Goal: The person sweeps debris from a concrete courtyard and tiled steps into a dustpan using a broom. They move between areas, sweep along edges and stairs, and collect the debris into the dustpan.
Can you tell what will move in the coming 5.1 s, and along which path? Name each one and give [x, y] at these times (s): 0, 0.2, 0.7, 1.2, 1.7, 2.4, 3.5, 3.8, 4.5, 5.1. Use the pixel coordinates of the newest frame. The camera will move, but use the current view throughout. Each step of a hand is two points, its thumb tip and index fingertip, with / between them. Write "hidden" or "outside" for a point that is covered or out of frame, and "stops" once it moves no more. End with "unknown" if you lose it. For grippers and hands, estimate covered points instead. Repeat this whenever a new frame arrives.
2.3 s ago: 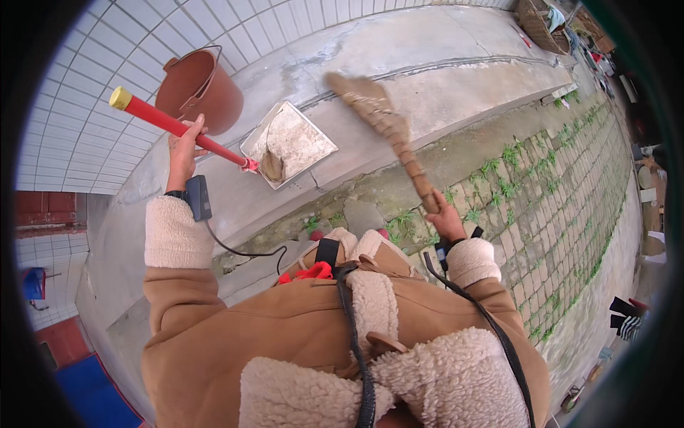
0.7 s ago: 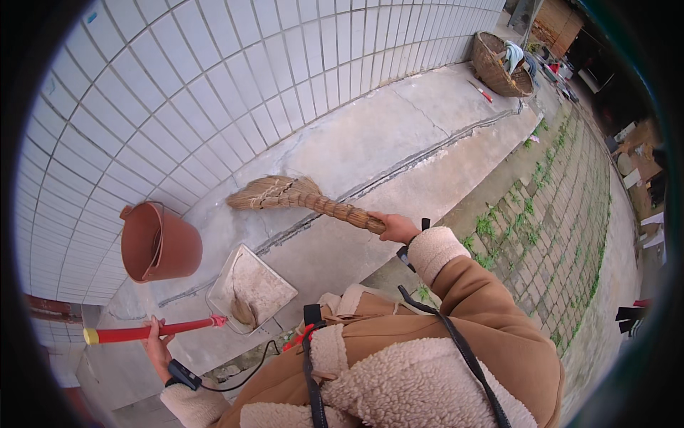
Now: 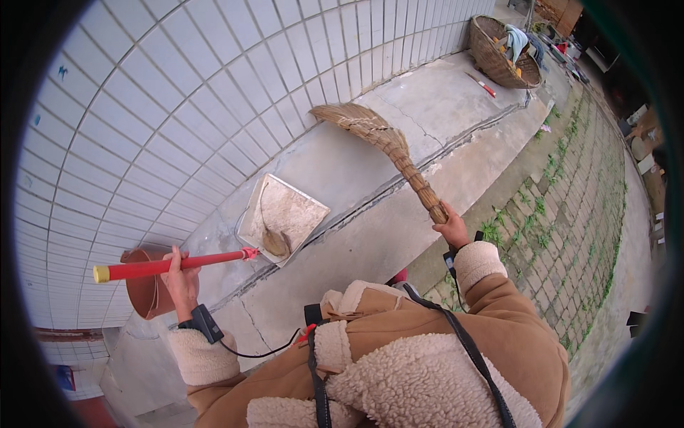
straw hand broom: [391, 146] [441, 108] [449, 109] [434, 141] [480, 178] [566, 210] [571, 157] [562, 172] [618, 304] [586, 373]
metal dustpan with long red handle: [278, 224] [327, 168] [359, 137] [372, 149] [423, 165] [538, 185] [550, 126] [557, 134] [610, 225] [619, 295]
left hand: [174, 246]/[180, 253] [217, 165]/[220, 176] [282, 83]/[281, 100] [299, 92]/[292, 110] [368, 92]/[350, 101] [535, 107]/[524, 105] [536, 68]/[529, 69] [554, 78]/[546, 79] [632, 179]/[626, 177] [637, 267]/[634, 265]
right hand: [436, 227]/[443, 201] [472, 183]/[478, 162] [480, 174]/[481, 154] [489, 213]/[487, 188] [506, 258]/[509, 233] [561, 268]/[566, 252] [569, 207]/[575, 199] [569, 233]/[572, 219] [598, 331]/[600, 332] [584, 363]/[580, 368]

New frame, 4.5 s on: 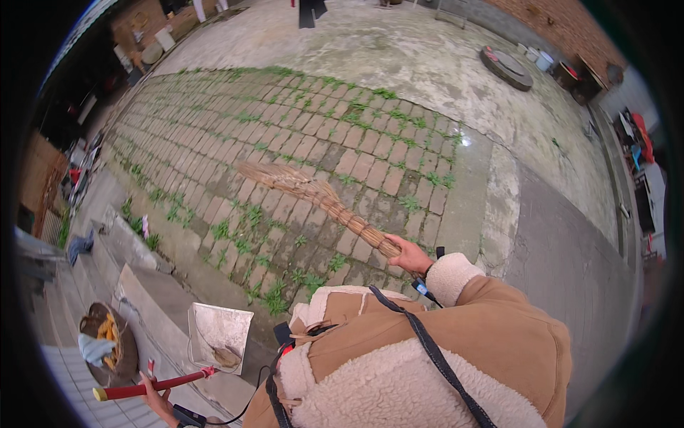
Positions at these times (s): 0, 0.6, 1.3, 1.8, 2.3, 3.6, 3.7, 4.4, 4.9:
straw hand broom: [321, 197] [435, 146] [483, 128] [503, 75] [511, 71] [575, 105] [580, 108] [603, 124] [612, 136]
metal dustpan with long red handle: [218, 341] [297, 138] [362, 55] [411, 46] [448, 31] [540, 56] [545, 59] [581, 92] [599, 108]
left hand: [141, 372]/[149, 378] [240, 114]/[240, 124] [334, 30]/[330, 36] [391, 19]/[387, 22] [433, 10]/[429, 13] [535, 40]/[532, 42] [541, 44]/[538, 45] [578, 73]/[575, 73] [596, 92]/[595, 92]
right hand: [390, 264]/[388, 236] [429, 184]/[436, 181] [465, 134]/[464, 137] [487, 89]/[493, 92] [503, 74]/[507, 78] [565, 98]/[565, 99] [570, 100]/[571, 102] [599, 120]/[600, 125] [610, 131]/[611, 136]

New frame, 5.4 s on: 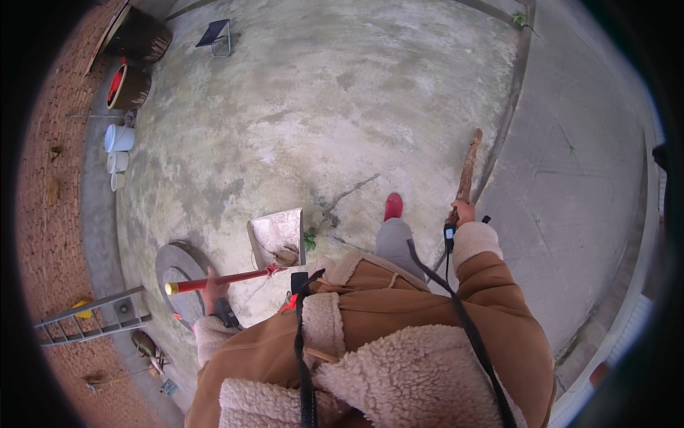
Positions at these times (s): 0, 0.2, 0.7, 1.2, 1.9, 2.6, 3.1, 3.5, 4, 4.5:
straw hand broom: [468, 171] [422, 127] [405, 55] [301, 63] outside [251, 40] [283, 36] [274, 63] [266, 77] [262, 85]
metal dustpan with long red handle: [278, 242] [279, 197] [282, 114] [244, 89] [221, 74] [241, 84] [234, 100] [233, 105] [231, 111] [222, 113]
left hand: [206, 267]/[215, 276] [199, 228]/[208, 240] [209, 150]/[210, 156] [197, 120]/[196, 125] [181, 109]/[180, 114] [209, 122]/[209, 126] [216, 132]/[219, 137] [228, 122]/[229, 126] [231, 127]/[231, 130] [221, 129]/[222, 133]
right hand: [450, 204]/[454, 202] [416, 170]/[422, 165] [411, 93]/[420, 90] [315, 82]/[322, 79] outside [290, 27]/[279, 27] [320, 25]/[319, 23] [307, 46]/[309, 45] [299, 56]/[297, 55] [298, 56]/[295, 57]

